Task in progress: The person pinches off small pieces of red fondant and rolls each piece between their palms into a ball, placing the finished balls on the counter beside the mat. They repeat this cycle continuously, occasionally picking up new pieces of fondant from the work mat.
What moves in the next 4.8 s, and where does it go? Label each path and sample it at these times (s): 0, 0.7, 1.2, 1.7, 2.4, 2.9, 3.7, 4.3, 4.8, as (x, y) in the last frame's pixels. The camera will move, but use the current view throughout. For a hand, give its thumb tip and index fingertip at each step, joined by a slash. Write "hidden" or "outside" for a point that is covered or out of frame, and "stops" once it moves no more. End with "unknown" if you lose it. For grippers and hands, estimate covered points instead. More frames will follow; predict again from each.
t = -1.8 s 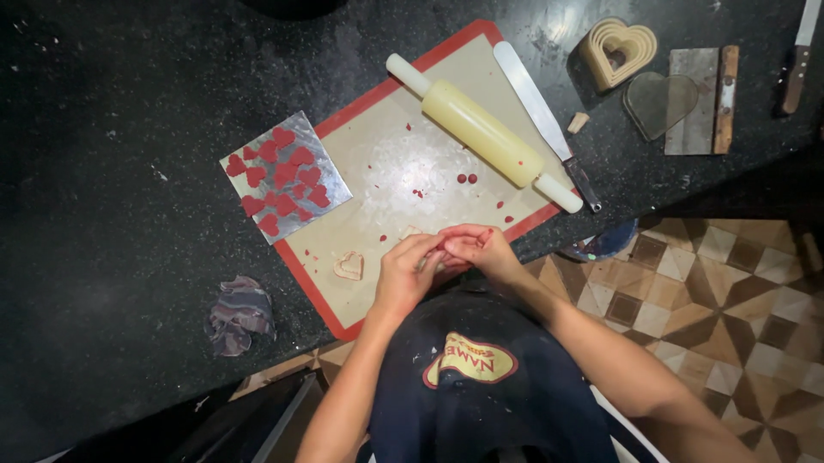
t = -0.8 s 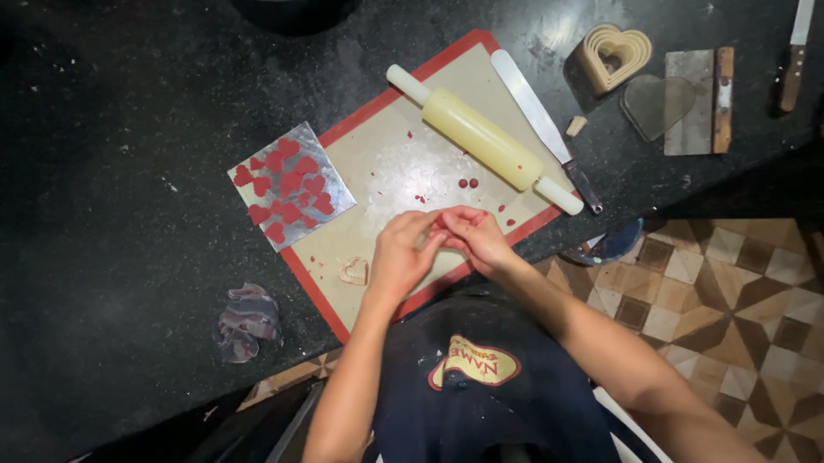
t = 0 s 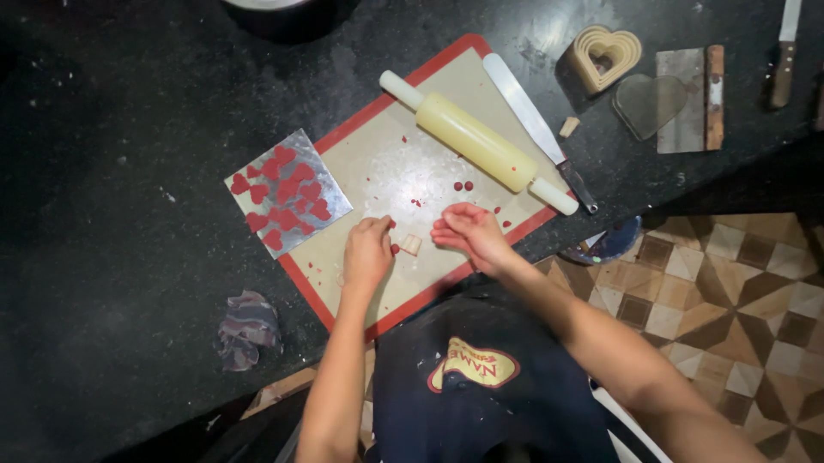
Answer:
red fondant ball: (442, 220) hidden hidden (382, 234) hidden hidden (428, 273) (449, 213) (455, 196)
left hand: (385, 234)/(389, 220) (418, 219)/(358, 161) (349, 225)/(329, 135) (326, 238)/(322, 117) (420, 271)/(398, 140) (421, 252)/(403, 134) (418, 242)/(397, 118) (372, 181)/(365, 119) (398, 230)/(396, 214)
right hand: (450, 212)/(443, 215) (434, 182)/(384, 168) (465, 218)/(407, 146) (440, 241)/(423, 140) (496, 192)/(485, 90) (506, 205)/(483, 96) (504, 202)/(476, 109) (445, 192)/(419, 198) (459, 197)/(459, 189)

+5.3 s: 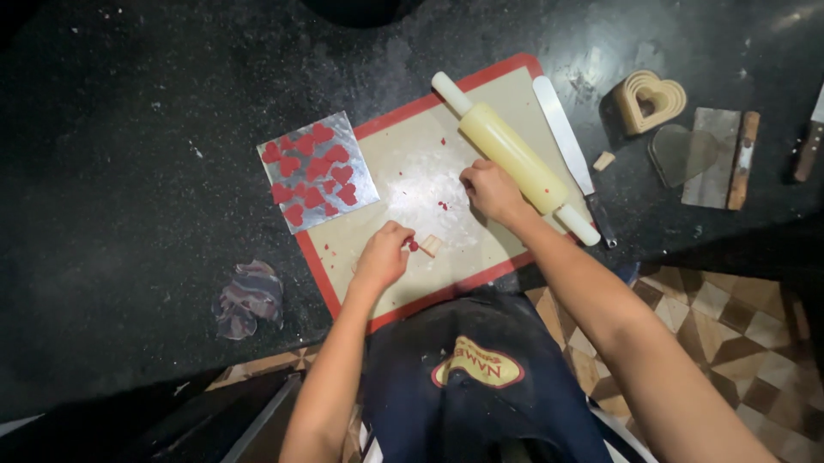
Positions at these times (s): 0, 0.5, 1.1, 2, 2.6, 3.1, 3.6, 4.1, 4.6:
red fondant ball: (413, 244) (433, 265) hidden hidden (402, 254) hidden hidden hidden hidden
left hand: (404, 251)/(411, 237) (433, 274)/(434, 260) (383, 198)/(391, 186) (402, 264)/(406, 245) (400, 260)/(399, 243) (373, 200)/(402, 181) (411, 246)/(410, 182) (424, 292)/(414, 204) (402, 279)/(394, 191)
right hand: (471, 189)/(466, 185) (444, 270)/(438, 256) (400, 255)/(391, 237) (519, 236)/(498, 233) (507, 242)/(513, 239) (416, 285)/(401, 263) (415, 274)/(383, 207) (433, 238)/(396, 186) (424, 265)/(443, 170)

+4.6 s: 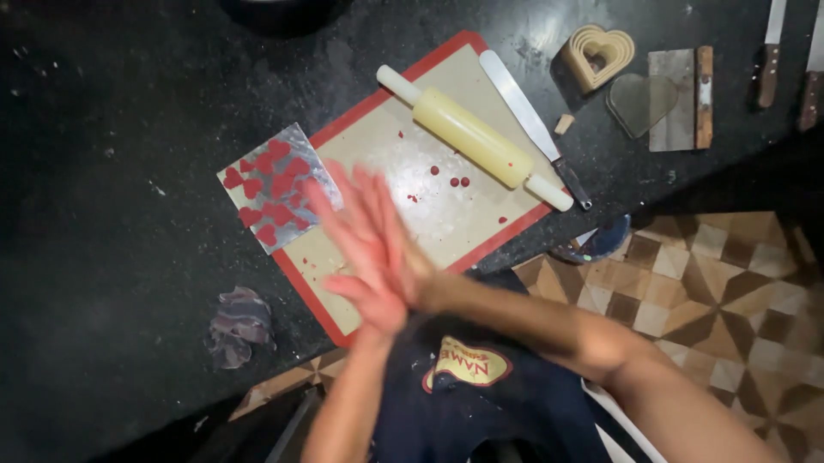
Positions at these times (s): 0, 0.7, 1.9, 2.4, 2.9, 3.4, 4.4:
left hand: (366, 290)/(351, 196) (359, 268)/(350, 172) (333, 211)/(406, 133) (334, 247)/(357, 165) (343, 251)/(349, 175) (358, 253)/(358, 161) (349, 231)/(369, 135)
right hand: (389, 271)/(395, 166) (437, 245)/(409, 177) (381, 296)/(363, 168) (404, 288)/(364, 175) (409, 281)/(375, 192) (436, 256)/(421, 176) (488, 215)/(457, 123)

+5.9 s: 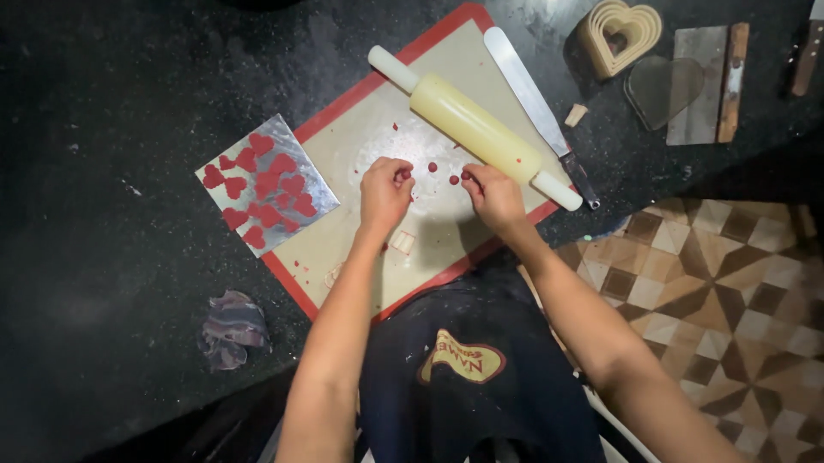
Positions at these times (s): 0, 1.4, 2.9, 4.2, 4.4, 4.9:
small beige heart cutter: (403, 242) (403, 242) (403, 242) (473, 199) (507, 137) (532, 101)
tiny beige heart cutter: (575, 114) (575, 114) (575, 114) (575, 114) (583, 121) (603, 139)
red fondant ball: (433, 167) (434, 173) hidden outside outside hidden
red fondant ball: (406, 174) (415, 180) hidden outside outside hidden
red fondant ball: (453, 180) (466, 179) hidden outside outside hidden
red fondant ball: (465, 176) (467, 184) (605, 210) outside stops
left hand: (408, 180)/(408, 169) (433, 180)/(431, 167) (380, 280)/(372, 245) (485, 205)/(467, 207) (509, 151)/(486, 146) (531, 108)/(523, 102)
right hand: (465, 181)/(465, 170) (455, 187)/(456, 175) (615, 203)/(607, 204) outside (680, 53)/(672, 28) (672, 86)/(661, 89)

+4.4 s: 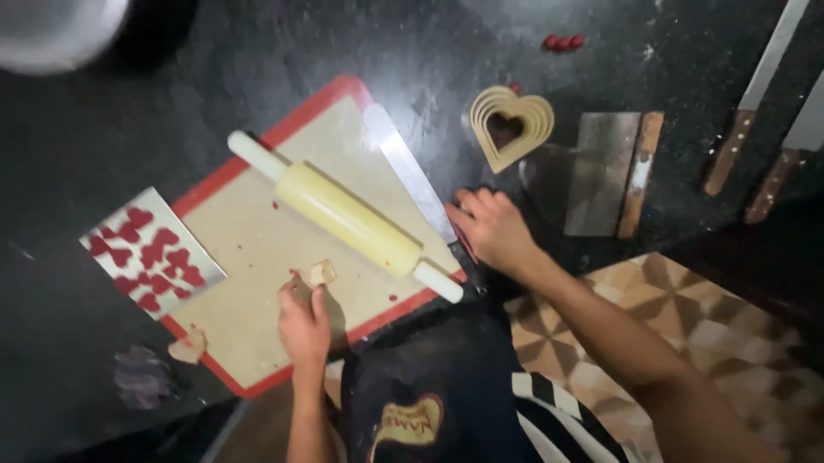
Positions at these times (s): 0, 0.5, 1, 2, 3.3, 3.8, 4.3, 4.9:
scalloped beige heart cutter: (188, 346) (188, 346) (188, 346) (286, 344) (268, 366) (261, 370) (251, 389) (461, 221)
small beige heart cutter: (319, 273) (328, 256) (314, 351) (217, 400) (220, 406) (219, 412) (217, 418) (449, 237)
tiny beige heart cutter: (461, 218) (453, 245) hidden hidden (271, 364) hidden hidden (461, 221)
left hand: (317, 289)/(297, 282) (329, 260)/(325, 251) (213, 372)/(183, 365) (239, 402)/(209, 385) (243, 396)/(219, 383) (244, 392)/(223, 378) (237, 411)/(215, 396) (312, 349)/(312, 342)
right hand: (460, 230)/(451, 208) (453, 257)/(450, 254) (325, 345)/(315, 335) (228, 389)/(226, 376) (219, 415)/(211, 401) (200, 398)/(227, 402) (219, 443)/(205, 405) (438, 249)/(446, 206)

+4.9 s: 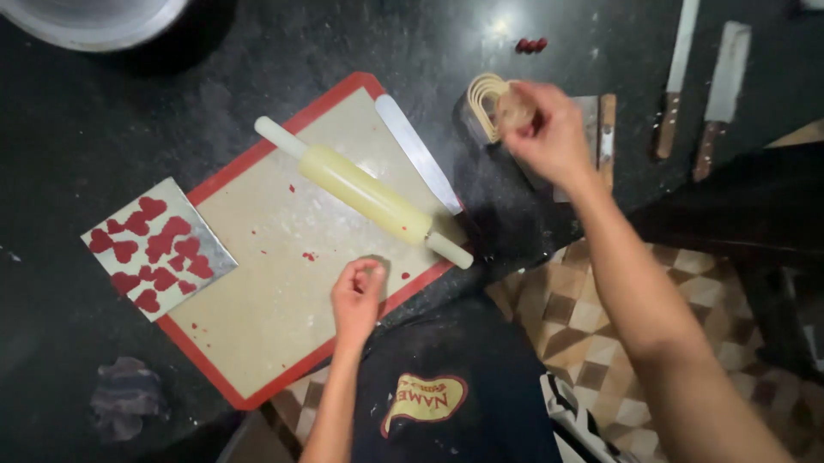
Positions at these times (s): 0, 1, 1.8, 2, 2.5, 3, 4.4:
yellow rolling pin: (367, 194) (367, 194) (367, 194) (367, 194) (367, 194) (367, 194) (339, 193)
nested heart cutter set: (494, 107) (494, 107) (491, 91) (492, 103) (520, 145) stops
clear heart-shaped lid: hidden (589, 106) (494, 84) (493, 98) (520, 145) stops
scalloped beige heart cutter: (516, 111) (516, 76) hidden hidden hidden hidden hidden
small beige heart cutter: (516, 111) (516, 77) hidden hidden hidden hidden hidden
tiny beige heart cutter: (516, 111) (515, 78) hidden hidden hidden hidden hidden
red fondant ball: hidden hidden hidden hidden (502, 89) (566, 20) hidden
left hand: (378, 271)/(377, 267) (397, 248)/(400, 245) (374, 261)/(379, 262) (378, 257)/(386, 263) (381, 259)/(389, 260) (379, 269)/(388, 269) (176, 381)/(182, 375)
right hand: (506, 127)/(512, 87) (549, 124)/(574, 65) (477, 107)/(495, 47) (475, 117)/(497, 59) (512, 74)/(521, 71) (566, 21)/(562, 14) (355, 238)/(346, 206)

